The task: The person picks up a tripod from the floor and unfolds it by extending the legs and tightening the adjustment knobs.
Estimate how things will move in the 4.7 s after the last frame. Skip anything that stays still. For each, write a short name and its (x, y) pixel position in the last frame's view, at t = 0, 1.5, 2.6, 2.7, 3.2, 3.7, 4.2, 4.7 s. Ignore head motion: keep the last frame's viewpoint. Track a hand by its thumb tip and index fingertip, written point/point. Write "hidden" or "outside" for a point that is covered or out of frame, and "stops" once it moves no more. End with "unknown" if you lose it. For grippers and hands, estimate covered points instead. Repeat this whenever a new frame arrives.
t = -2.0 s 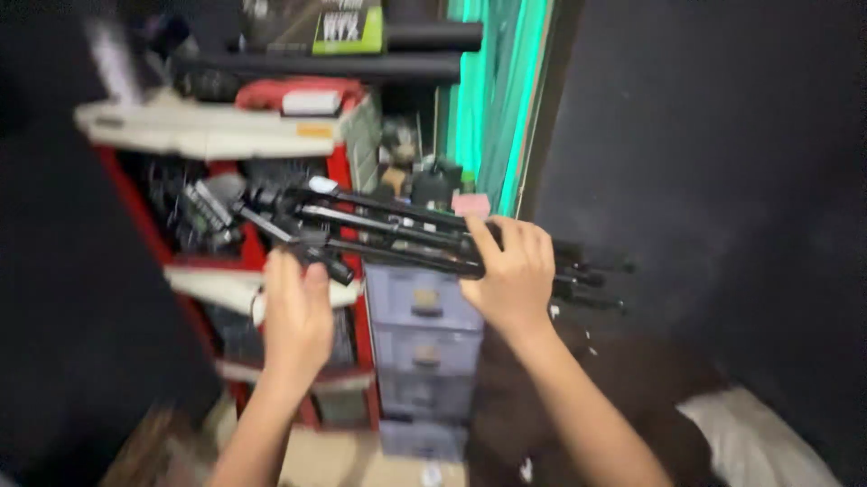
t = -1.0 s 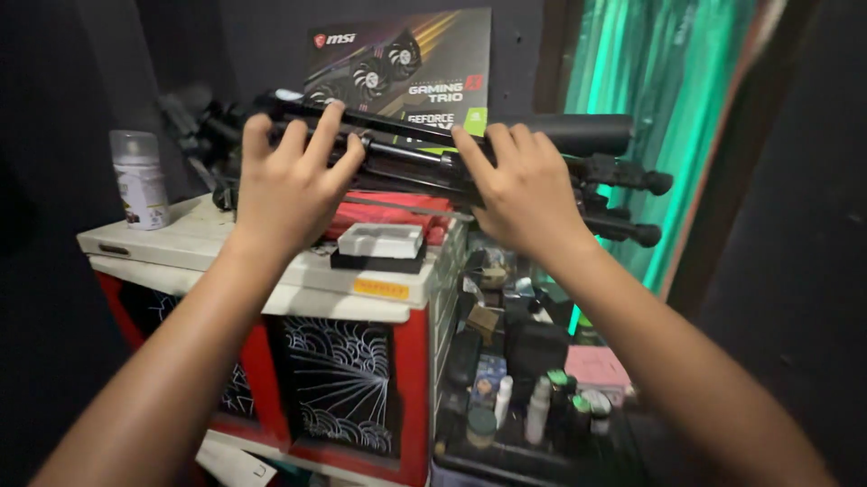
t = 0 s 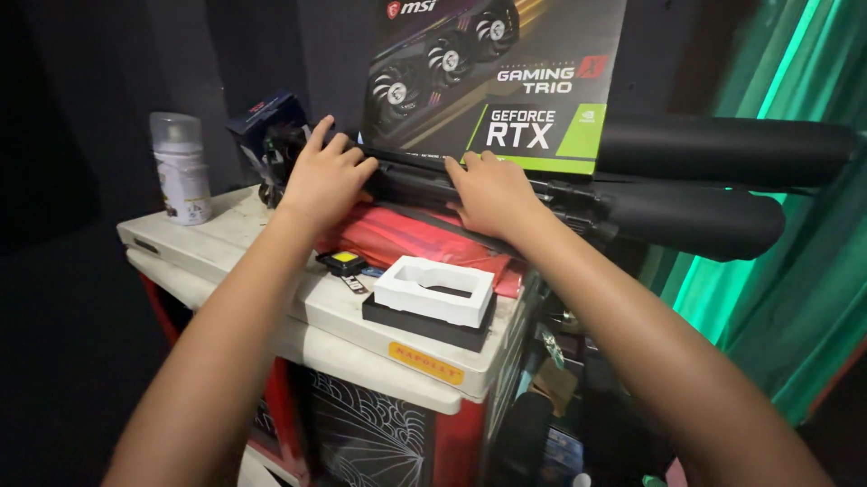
black camera tripod with pan handle: (417, 183) (403, 207) hidden hidden hidden hidden hidden hidden
left hand: (365, 199)/(368, 166) (407, 331)/(392, 261) outside outside outside outside outside unknown
right hand: (453, 209)/(453, 164) (447, 329)/(452, 298) outside outside outside outside outside unknown

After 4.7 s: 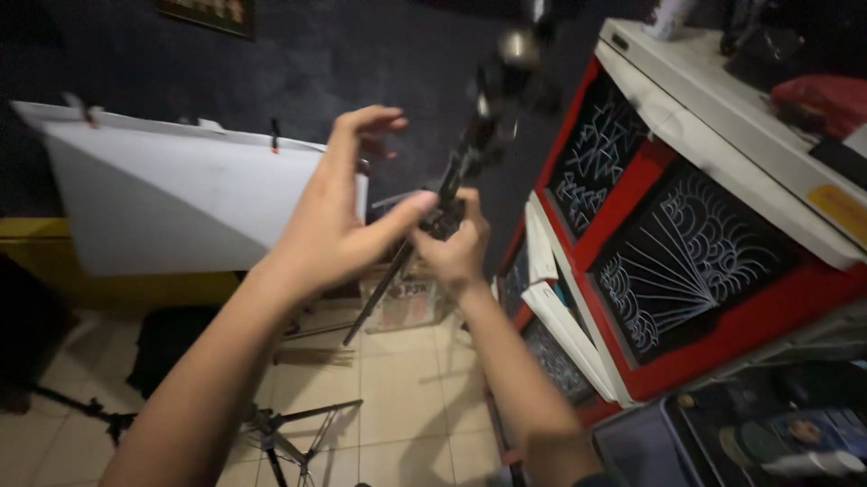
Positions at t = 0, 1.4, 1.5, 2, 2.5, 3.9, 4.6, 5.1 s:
black light-stand tripod with ball head: (442, 216) outside outside outside outside (252, 160) (363, 136) (368, 118)
left hand: (426, 205)/(391, 110) outside outside outside outside (263, 181)/(213, 133) (385, 150)/(326, 88) (401, 139)/(339, 84)
right hand: (422, 211)/(440, 202) outside outside outside outside (241, 167)/(240, 131) (374, 118)/(363, 125) (396, 125)/(386, 108)

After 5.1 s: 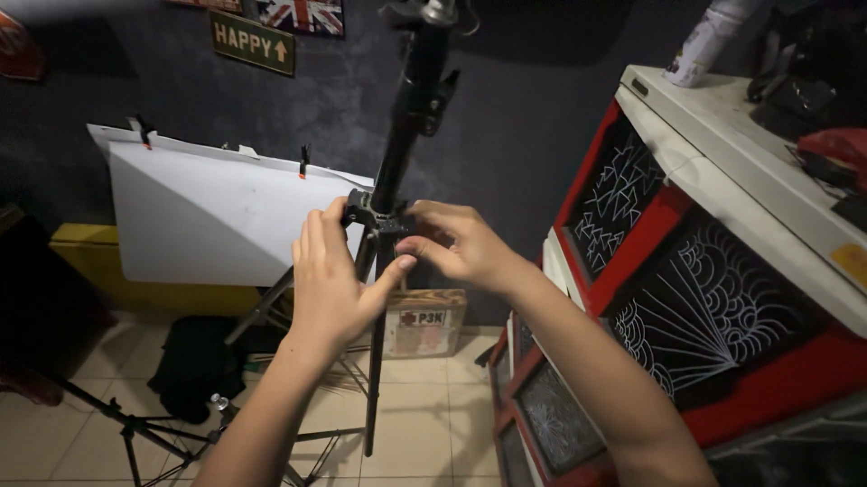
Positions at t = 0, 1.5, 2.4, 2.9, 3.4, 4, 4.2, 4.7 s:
black light-stand tripod with ball head: (379, 219) (371, 214) (370, 230) (373, 234) (349, 219) (288, 212) (294, 196) (272, 180)
left hand: (411, 259)/(345, 200) (403, 249)/(342, 200) (394, 264)/(347, 221) (396, 270)/(343, 221) (368, 250)/(336, 209) (283, 239)/(300, 211) (307, 284)/(307, 202) (321, 310)/(295, 217)
right hand: (406, 244)/(396, 222) (405, 243)/(396, 222) (417, 247)/(419, 248) (397, 254)/(401, 256) (408, 253)/(419, 207) (382, 304)/(392, 285) (381, 300)/(385, 291) (345, 364)/(363, 271)

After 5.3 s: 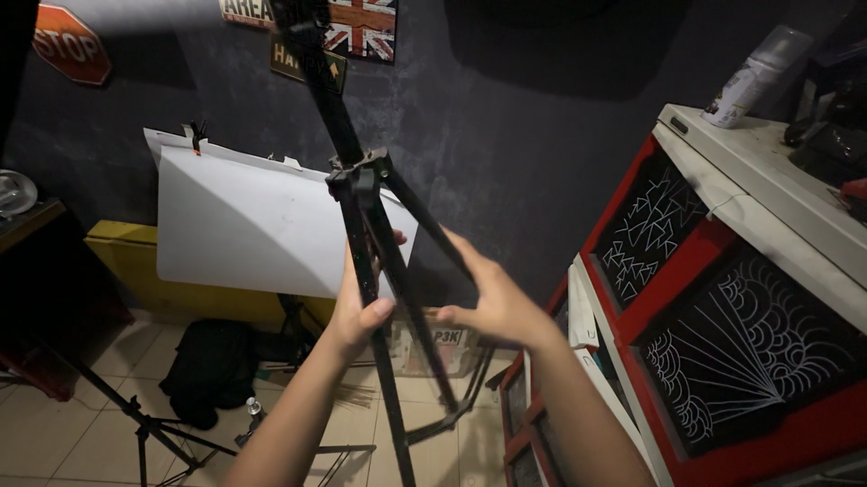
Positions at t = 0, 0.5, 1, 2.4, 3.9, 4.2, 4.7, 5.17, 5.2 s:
black light-stand tripod with ball head: (360, 176) (378, 181) (392, 182) (438, 261) (459, 288) (479, 288) (574, 276) (624, 270) (626, 269)
left hand: (386, 308)/(378, 223) (410, 288)/(402, 244) (405, 276)/(398, 246) (470, 301)/(461, 274) (477, 320)/(466, 285) (496, 316)/(485, 284) (590, 305)/(575, 272) (634, 299)/(624, 266) (635, 298)/(626, 266)
right hand: (433, 320)/(435, 225) (407, 355)/(412, 253) (411, 357)/(431, 251) (407, 369)/(415, 336) (488, 304)/(485, 285) (510, 311)/(514, 298) (608, 294)/(624, 282) (656, 275)/(653, 265) (660, 277)/(656, 265)

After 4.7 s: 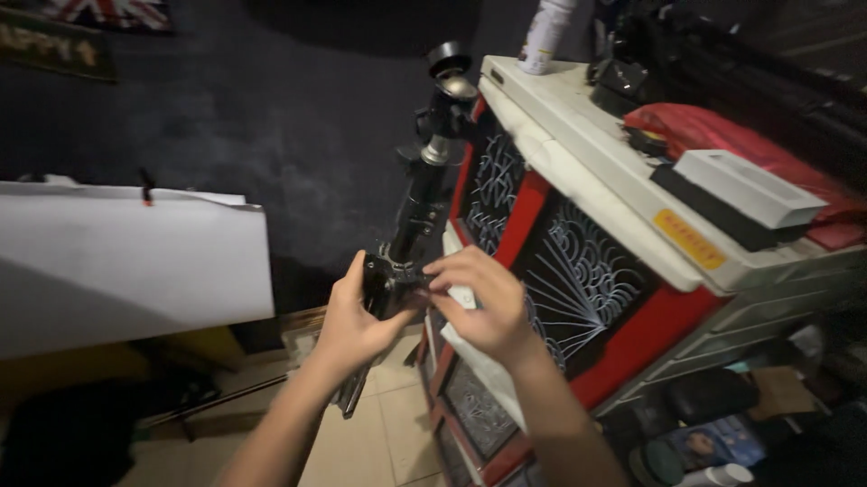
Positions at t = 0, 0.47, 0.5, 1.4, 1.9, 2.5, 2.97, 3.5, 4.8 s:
black light-stand tripod with ball head: (393, 277) (458, 249) (460, 247) (452, 175) (444, 153) (453, 174) (520, 198) (638, 249) (681, 209)
left hand: (421, 302)/(400, 268) (472, 279)/(458, 245) (473, 278)/(460, 244) (468, 202)/(462, 173) (447, 197)/(455, 165) (457, 210)/(465, 183) (511, 255)/(536, 205) (635, 325)/(659, 250) (674, 290)/(691, 214)
right hand: (429, 293)/(439, 279) (489, 249)/(487, 237) (493, 250)/(489, 236) (478, 188)/(471, 188) (440, 171)/(456, 153) (436, 176)/(466, 179) (532, 196)/(528, 245) (686, 247)/(660, 321) (737, 214)/(694, 286)

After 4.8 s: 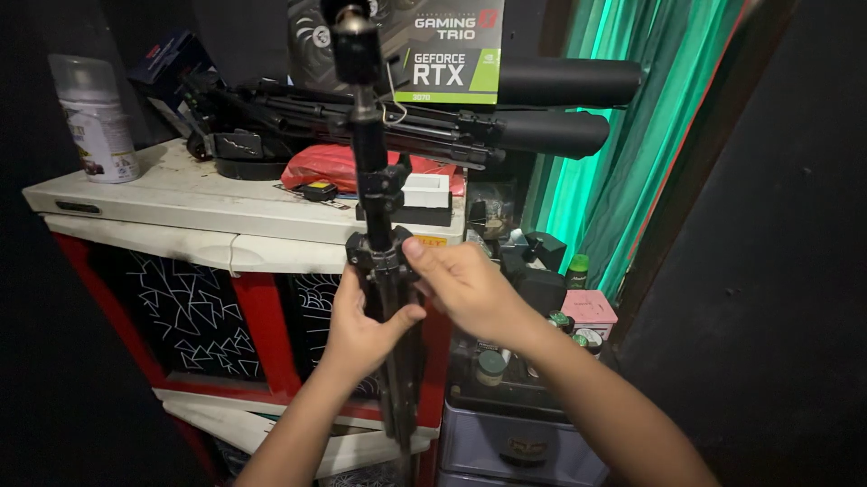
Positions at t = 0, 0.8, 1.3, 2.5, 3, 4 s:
black light-stand tripod with ball head: (382, 257) (403, 66) (364, 29) (374, 63) (244, 208) (74, 484)
left hand: (424, 310)/(387, 250) (420, 52)/(371, 43) (319, 28)/(294, 49) (386, 51)/(398, 64) (290, 244)/(263, 209) outside/(109, 465)
right hand: (415, 245)/(432, 300) (479, 152)/(484, 85) (421, 60)/(423, 21) (418, 227)/(441, 153) (298, 221)/(232, 187) (13, 419)/(34, 387)

